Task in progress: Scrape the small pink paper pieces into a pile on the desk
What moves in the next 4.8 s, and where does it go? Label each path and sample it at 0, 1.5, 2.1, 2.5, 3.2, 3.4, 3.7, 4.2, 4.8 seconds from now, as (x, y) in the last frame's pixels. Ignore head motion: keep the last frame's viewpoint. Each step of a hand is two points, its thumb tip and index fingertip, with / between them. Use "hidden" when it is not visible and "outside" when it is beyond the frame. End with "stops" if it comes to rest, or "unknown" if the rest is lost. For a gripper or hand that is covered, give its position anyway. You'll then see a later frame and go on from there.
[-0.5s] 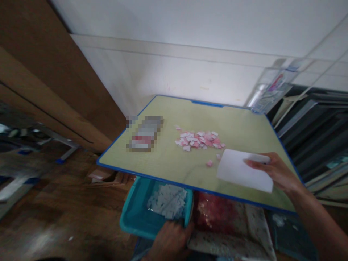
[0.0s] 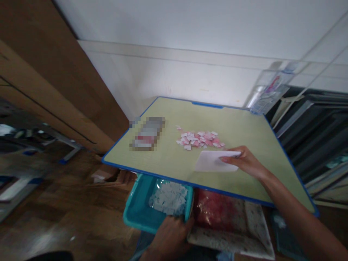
white plastic scraper card: (217, 161) (237, 155) (238, 154) (234, 154) (228, 161) (229, 152) (232, 158) (234, 156) (232, 155)
small white paper square: hidden hidden (213, 166) (210, 168) (207, 171) (204, 161) stops
right hand: (222, 161)/(220, 161) (240, 154)/(241, 157) (242, 155)/(241, 156) (237, 153)/(234, 154) (233, 162)/(229, 162) (232, 153)/(228, 152) (235, 162)/(228, 161) (240, 158)/(234, 156) (237, 158)/(232, 156)

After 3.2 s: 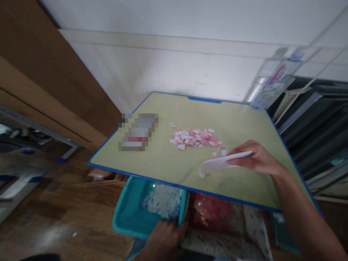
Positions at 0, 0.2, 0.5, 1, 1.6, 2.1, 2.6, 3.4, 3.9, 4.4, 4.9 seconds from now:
white plastic scraper card: (225, 162) (226, 153) (229, 160) (231, 158) (230, 156) (222, 154) (222, 163) (218, 163) (215, 162) (216, 169) (228, 176)
small white paper square: (202, 174) (198, 163) (198, 163) (198, 163) (199, 166) (191, 172) (191, 172) (191, 173) (185, 173) stops
right hand: (230, 164)/(226, 164) (229, 155)/(225, 152) (231, 165)/(224, 163) (238, 160)/(231, 158) (235, 159)/(229, 157) (225, 159)/(217, 155) (233, 165)/(221, 164) (226, 165)/(216, 163) (222, 164)/(212, 162) (229, 173)/(217, 168) (242, 175)/(230, 176)

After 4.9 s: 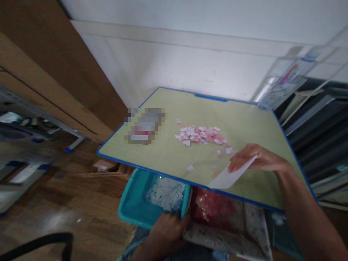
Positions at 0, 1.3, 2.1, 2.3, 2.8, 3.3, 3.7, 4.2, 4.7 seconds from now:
white plastic scraper card: (233, 173) (249, 158) (221, 160) (219, 164) (224, 172) (229, 178) (235, 188) (248, 198) (245, 233)
right hand: (247, 172)/(235, 173) (256, 158)/(254, 157) (227, 161)/(224, 161) (226, 165)/(222, 163) (232, 175)/(229, 175) (237, 182)/(237, 185) (242, 195)/(233, 192) (258, 205)/(253, 202) (259, 237)/(255, 232)

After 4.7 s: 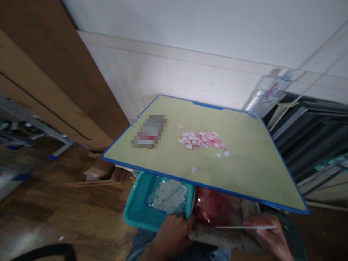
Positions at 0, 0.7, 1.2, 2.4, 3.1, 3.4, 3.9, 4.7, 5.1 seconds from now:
white plastic scraper card: (245, 228) (241, 198) (198, 167) (203, 174) (206, 149) (209, 152) (202, 169) (205, 154) (210, 160)
small white paper square: (194, 170) (194, 170) (180, 176) (180, 177) hidden hidden hidden hidden hidden
right hand: (257, 230)/(253, 226) (249, 205)/(247, 200) (203, 165)/(204, 170) (208, 176)/(204, 178) (211, 151)/(208, 150) (213, 153)/(211, 152) (207, 171)/(203, 174) (210, 157)/(206, 157) (210, 162)/(207, 161)

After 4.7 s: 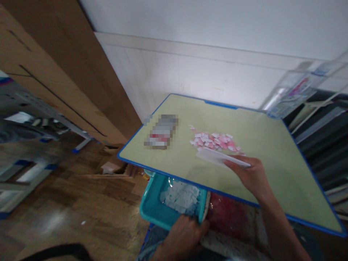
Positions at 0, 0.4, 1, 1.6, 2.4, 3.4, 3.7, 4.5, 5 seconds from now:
white plastic scraper card: (221, 159) (227, 165) (199, 152) (270, 147) (253, 151) (218, 160) (243, 172) (258, 158) (257, 163)
right hand: (227, 163)/(222, 162) (227, 167)/(223, 166) (204, 151)/(203, 157) (274, 151)/(273, 150) (259, 156)/(253, 153) (220, 163)/(215, 162) (249, 174)/(240, 172) (262, 164)/(257, 161) (260, 166)/(254, 163)

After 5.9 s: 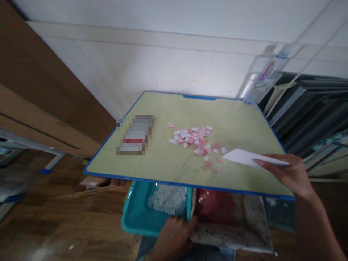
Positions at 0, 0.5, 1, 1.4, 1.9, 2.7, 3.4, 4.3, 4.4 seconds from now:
white plastic scraper card: (253, 159) (251, 158) (239, 160) (230, 158) (204, 166) (254, 157) (232, 173) (261, 154) (255, 153)
left hand: (192, 238)/(193, 228) (192, 238)/(194, 227) (190, 239)/(194, 227) (193, 239)/(194, 226) (192, 238)/(193, 227) (192, 239)/(194, 224) (192, 238)/(194, 221) (190, 238)/(194, 225) (190, 238)/(194, 225)
right hand: (259, 166)/(257, 164) (256, 164)/(253, 162) (243, 165)/(239, 163) (232, 162)/(227, 160) (216, 170)/(206, 167) (260, 160)/(258, 160) (239, 172)/(239, 174) (266, 162)/(262, 158) (262, 161)/(258, 158)

